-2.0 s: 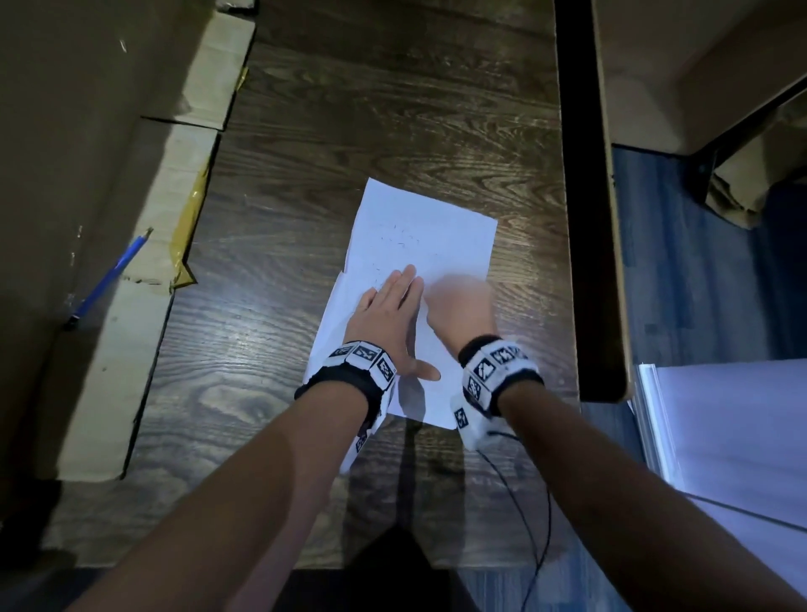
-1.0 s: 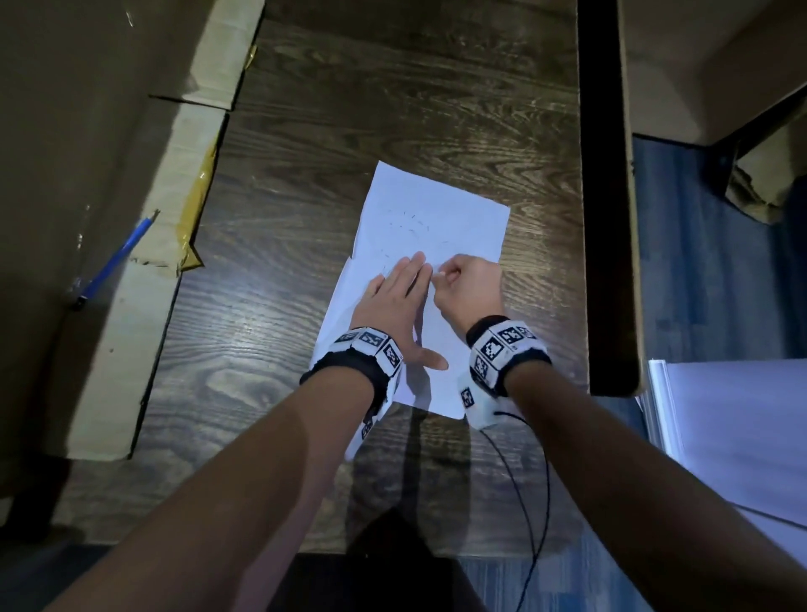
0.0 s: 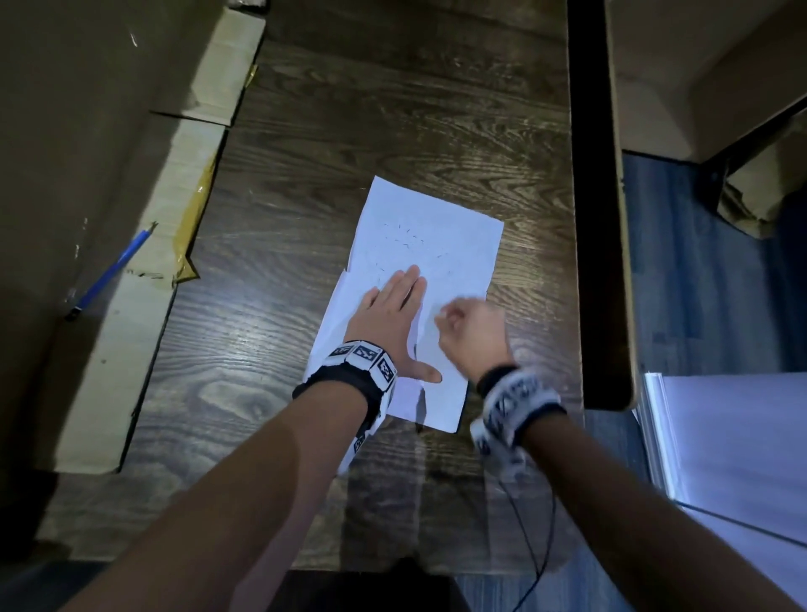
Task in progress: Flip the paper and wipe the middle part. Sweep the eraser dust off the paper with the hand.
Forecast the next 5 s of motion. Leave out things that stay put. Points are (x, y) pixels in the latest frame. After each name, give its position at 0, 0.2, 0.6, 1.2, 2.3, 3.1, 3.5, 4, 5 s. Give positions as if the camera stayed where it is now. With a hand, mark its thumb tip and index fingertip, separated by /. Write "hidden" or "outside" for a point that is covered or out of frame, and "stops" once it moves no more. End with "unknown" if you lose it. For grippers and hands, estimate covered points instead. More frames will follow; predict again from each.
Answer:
white sheet of paper: (406, 297) (406, 297) (406, 299) (404, 301) (392, 348) (502, 445) (528, 463) stops
left hand: (440, 374)/(422, 276) (440, 376)/(422, 275) (419, 341)/(401, 253) (423, 345)/(399, 252) (330, 347)/(312, 346) (449, 378)/(445, 368) (461, 465)/(472, 381) (437, 487)/(443, 368) (420, 453)/(431, 377)
right hand: (442, 320)/(442, 325) (451, 274)/(446, 278) (419, 326)/(416, 333) (423, 257)/(418, 263) (521, 297)/(523, 292) (464, 456)/(488, 409) (494, 469)/(532, 431) (475, 428)/(491, 387) (504, 453)/(523, 413)

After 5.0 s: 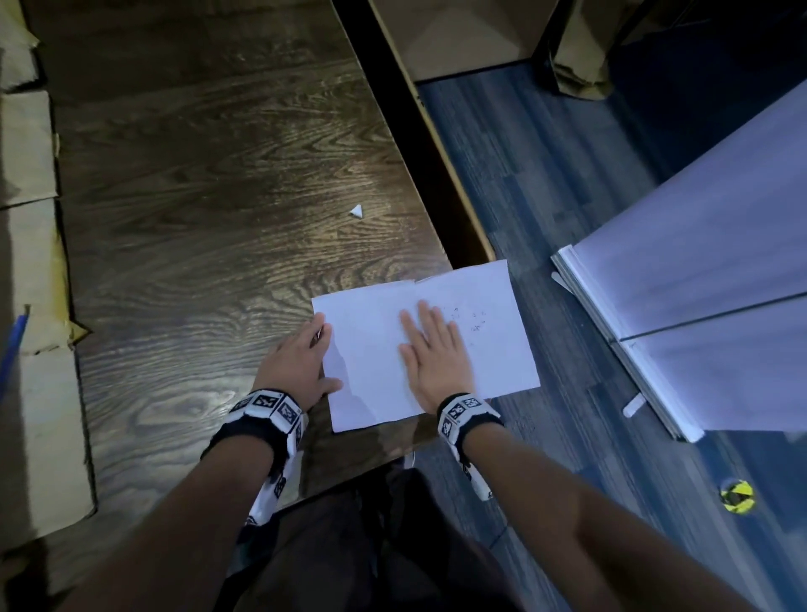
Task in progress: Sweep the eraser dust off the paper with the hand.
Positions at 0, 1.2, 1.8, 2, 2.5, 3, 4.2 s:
white sheet of paper: (426, 346) (426, 347) (422, 348) (422, 350) (398, 370) (388, 366) (396, 362)
left hand: (343, 378)/(327, 318) (312, 352)/(319, 334) (309, 354)/(319, 335) (302, 354)/(315, 336) (330, 347)/(299, 359) (370, 378)/(340, 309) (367, 375)/(344, 311)
right hand: (407, 345)/(410, 310) (370, 364)/(363, 330) (458, 329)/(464, 299) (418, 336)/(418, 305) (391, 355)/(390, 320) (448, 334)/(453, 302) (386, 375)/(383, 339)

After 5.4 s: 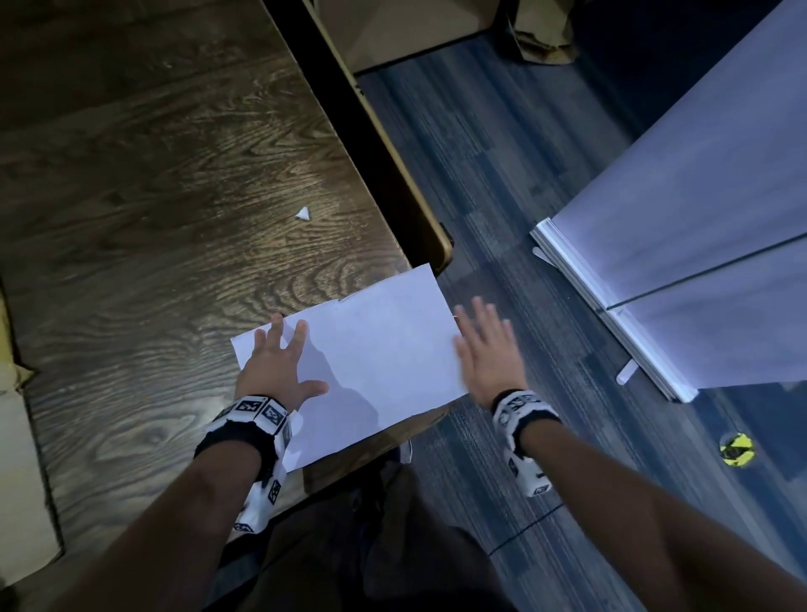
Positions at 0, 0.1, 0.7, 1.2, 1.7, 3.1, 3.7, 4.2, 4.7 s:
left hand: (325, 383)/(299, 319) (325, 382)/(299, 318) (326, 382)/(300, 318) (327, 382)/(299, 318) (306, 392)/(283, 324) (246, 367)/(279, 325) (249, 365)/(280, 324) (250, 368)/(279, 324) (278, 377)/(279, 321)
right hand: (458, 338)/(460, 307) (469, 325)/(475, 294) (386, 358)/(381, 324) (333, 360)/(328, 325) (305, 373)/(300, 339) (392, 353)/(393, 320) (341, 371)/(332, 337) (346, 368)/(338, 331) (350, 370)/(345, 332)

